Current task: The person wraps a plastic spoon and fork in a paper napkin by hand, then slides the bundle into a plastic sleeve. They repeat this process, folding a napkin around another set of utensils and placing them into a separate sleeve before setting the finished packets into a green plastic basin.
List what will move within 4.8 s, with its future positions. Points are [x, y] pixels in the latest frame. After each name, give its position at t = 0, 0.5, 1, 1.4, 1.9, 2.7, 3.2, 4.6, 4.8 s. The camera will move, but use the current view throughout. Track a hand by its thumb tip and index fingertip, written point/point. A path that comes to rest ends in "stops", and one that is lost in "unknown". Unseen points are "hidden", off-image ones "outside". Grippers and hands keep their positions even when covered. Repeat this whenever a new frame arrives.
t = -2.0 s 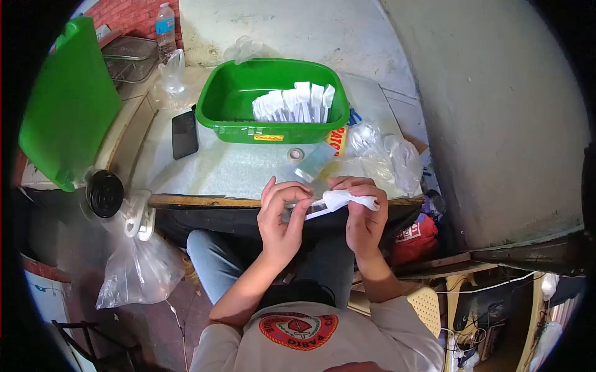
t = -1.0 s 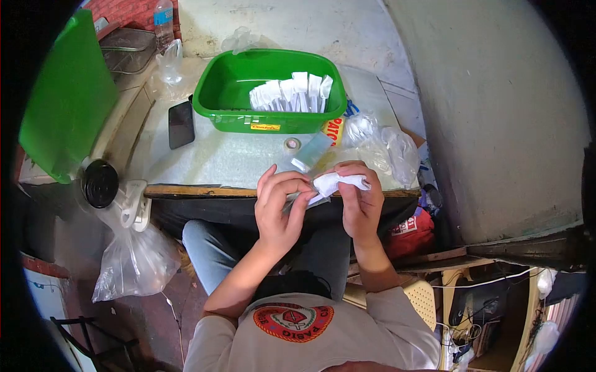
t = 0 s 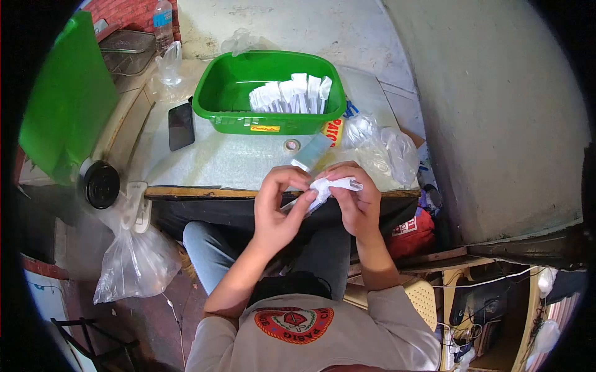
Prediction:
white napkin-wrapped plastic spoon and fork: [322, 189] [312, 180] [287, 170] [283, 178] [287, 200] [293, 209] [295, 208] [304, 211] [306, 205]
clear plastic sleeve: [296, 206] [318, 220] [313, 194] [310, 187] [308, 186] [311, 185] [312, 184] [304, 174] [309, 160]
left hand: [312, 191]/[304, 178] [314, 188]/[310, 160] [294, 175]/[286, 157] [291, 183]/[284, 165] [295, 199]/[288, 183] [294, 203]/[295, 188] [299, 204]/[297, 188] [298, 223]/[309, 217] [301, 222]/[309, 218]
right hand: [327, 189]/[328, 176] [309, 181]/[307, 165] [311, 182]/[316, 178] [316, 187]/[321, 177] [315, 193]/[322, 187] [322, 195]/[329, 189] [315, 197]/[323, 190] [317, 201]/[317, 194] [313, 197]/[313, 190]

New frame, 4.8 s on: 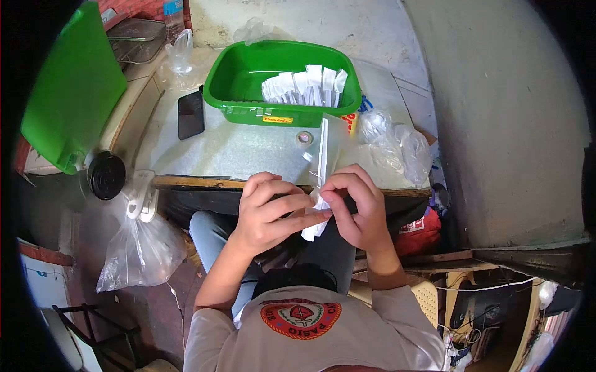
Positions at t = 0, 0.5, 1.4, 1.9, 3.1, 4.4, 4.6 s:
white napkin-wrapped plastic spoon and fork: [319, 203] [311, 203] [301, 206] [296, 201] [312, 186] stops
clear plastic sleeve: [324, 156] [316, 160] [316, 171] [316, 179] [313, 232] [299, 226] [300, 225]
left hand: [313, 219]/[321, 216] [305, 212]/[318, 208] [298, 198]/[303, 191] [304, 200]/[299, 182] [311, 197]/[306, 177] [310, 194]/[311, 183] [312, 195]/[314, 187]
right hand: [327, 194]/[327, 187] [324, 198]/[324, 193] [324, 195]/[326, 194] [322, 196]/[327, 187] [318, 177]/[320, 168] [324, 175]/[326, 165] [323, 176]/[326, 165]

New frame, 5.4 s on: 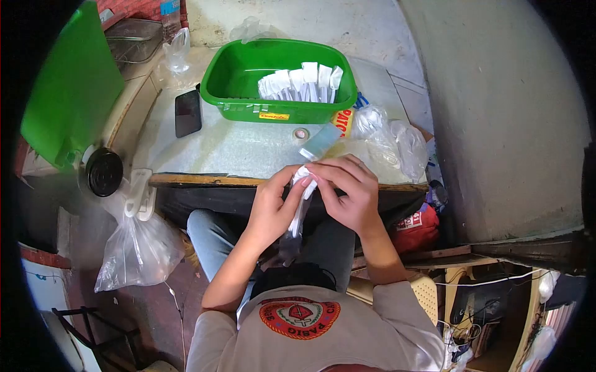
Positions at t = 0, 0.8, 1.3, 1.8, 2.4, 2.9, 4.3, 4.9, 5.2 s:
white napkin-wrapped plastic spoon and fork: [303, 189] [299, 207] [300, 210] [303, 207] [304, 216] [327, 194] [309, 220] [305, 225] [306, 219]
clear plastic sleeve: [294, 226] [289, 234] [293, 231] [301, 216] [300, 227] [325, 203] [315, 215] [312, 220] [314, 214]
left hand: [306, 181]/[305, 169] [303, 187]/[304, 175] [307, 190]/[306, 184] [307, 187]/[309, 180] [309, 196]/[306, 179] [304, 236]/[310, 226] [311, 219]/[318, 213] stops
right hand: [321, 174]/[314, 165] [318, 190]/[323, 181] [320, 188]/[323, 183] [321, 184]/[321, 180] [319, 194]/[324, 188] [349, 156]/[356, 155] [343, 197]/[349, 196] [335, 199]/[338, 195] [338, 191]/[340, 186]

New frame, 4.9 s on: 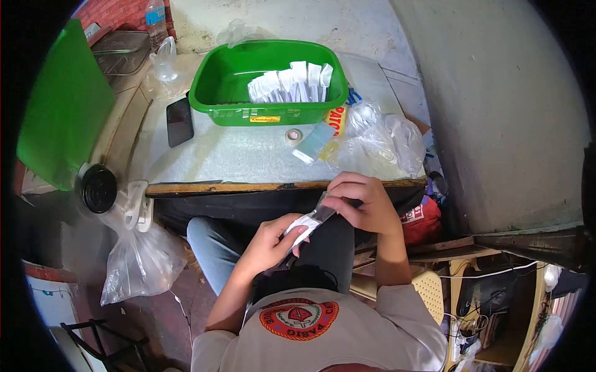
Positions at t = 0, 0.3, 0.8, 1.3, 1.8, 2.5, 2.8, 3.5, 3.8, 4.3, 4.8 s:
white napkin-wrapped plastic spoon and fork: [300, 230] [301, 224] [300, 226] [299, 213] [300, 219] [301, 208] [302, 202] [297, 211] [299, 212] [298, 210] [299, 206]
clear plastic sleeve: [307, 224] [308, 218] [305, 220] [305, 208] [300, 217] [304, 202] [303, 195] [297, 208] [299, 204] [295, 197] [295, 190]
left hand: [303, 228]/[310, 222] [303, 223]/[310, 219] [305, 223]/[310, 205] [304, 215]/[302, 197] [295, 204]/[291, 200] [296, 201]/[289, 195] [295, 199]/[284, 186] [289, 207]/[303, 195] [299, 211]/[308, 198] [300, 214]/[305, 199] [304, 231]/[309, 203]
right hand: [328, 202]/[331, 198] [331, 193]/[333, 189] [329, 191]/[333, 179] [315, 204]/[318, 198] [311, 204]/[310, 201] [312, 200]/[311, 200] [309, 200]/[307, 200] [305, 247]/[300, 244] [309, 242]/[307, 238] [308, 232]/[308, 229] [309, 219]/[314, 214]

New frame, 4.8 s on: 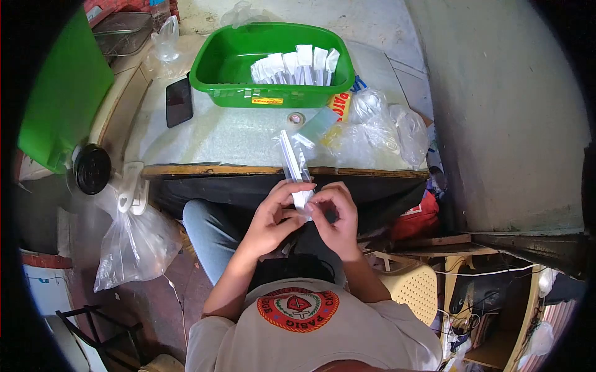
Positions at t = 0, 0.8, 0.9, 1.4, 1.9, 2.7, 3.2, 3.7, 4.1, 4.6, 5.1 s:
white napkin-wrapped plastic spoon and fork: [300, 191] [306, 187] [305, 187] [303, 191] [303, 194] [301, 199] [299, 204] [286, 199] [247, 202] [243, 208] [249, 210]
clear plastic sleeve: [296, 174] [311, 172] [312, 171] [308, 177] [309, 178] [308, 183] [306, 184] [291, 180] [249, 184] [246, 190] [255, 191]
left hand: [303, 218]/[310, 188] [299, 208]/[295, 193] [295, 207]/[293, 198] [286, 197]/[283, 194] [293, 203]/[282, 179] [289, 199]/[295, 193] [285, 200]/[293, 200] [282, 207]/[280, 196] [245, 212]/[241, 204] [240, 218]/[237, 209] [247, 220]/[244, 210]
right hand: [309, 205]/[315, 200] [310, 194]/[313, 190] [311, 194]/[315, 191] [308, 194]/[311, 190] [307, 196]/[311, 194] [308, 200]/[314, 196] [310, 202]/[303, 198] [305, 196]/[303, 189] [307, 106]/[308, 106] [304, 92]/[307, 93] [307, 79]/[310, 87]

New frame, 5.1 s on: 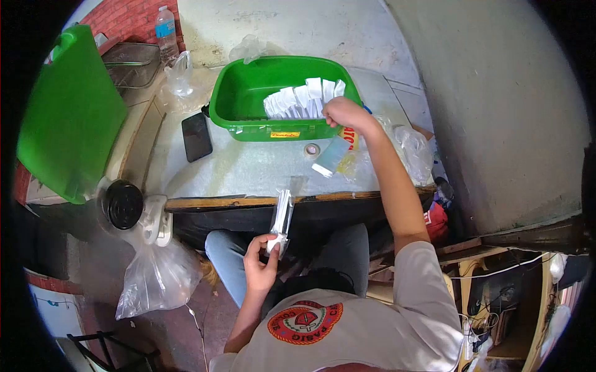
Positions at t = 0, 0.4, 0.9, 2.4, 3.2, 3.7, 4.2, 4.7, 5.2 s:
white napkin-wrapped plastic spoon and fork: [277, 237] [295, 229] [336, 207] [357, 211] [355, 212] [356, 206] [351, 200] [340, 210] [327, 201]
clear plastic sleeve: [282, 219] [301, 209] [340, 209] [360, 212] [357, 214] [360, 206] [357, 195] [345, 206] [334, 207]
left hand: [277, 246]/[273, 238] [291, 234]/[289, 224] [335, 208]/[334, 197] [355, 215]/[356, 198] [356, 209]/[356, 200] [356, 208]/[356, 195] [349, 206]/[346, 189] [334, 201]/[337, 192] [326, 198]/[328, 182]
right hand: [322, 113]/[324, 120] [328, 114]/[331, 119] [348, 193]/[350, 190] [373, 206]/[368, 203] [373, 210]/[360, 204] [375, 194]/[378, 189] [375, 183]/[378, 175] [369, 199]/[354, 185] [341, 216]/[335, 215]

